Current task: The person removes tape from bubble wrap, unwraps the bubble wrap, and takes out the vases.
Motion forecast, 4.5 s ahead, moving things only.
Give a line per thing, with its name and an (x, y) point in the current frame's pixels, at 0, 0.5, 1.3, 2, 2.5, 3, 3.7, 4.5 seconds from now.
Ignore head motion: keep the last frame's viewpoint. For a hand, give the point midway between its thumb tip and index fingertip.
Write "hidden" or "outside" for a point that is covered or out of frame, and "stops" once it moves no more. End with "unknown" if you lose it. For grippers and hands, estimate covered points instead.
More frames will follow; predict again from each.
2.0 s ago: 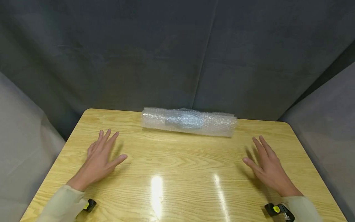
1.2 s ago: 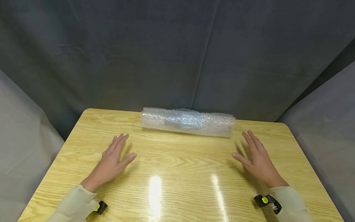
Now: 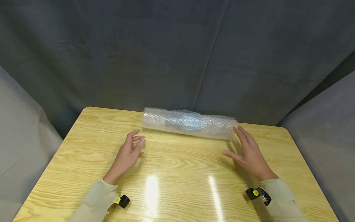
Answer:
left hand: (149, 134) (155, 134) (166, 135) (173, 134) (174, 132) (176, 130) stops
right hand: (233, 139) (230, 135) (223, 133) (218, 130) (216, 126) (214, 124) (211, 122) (209, 121)

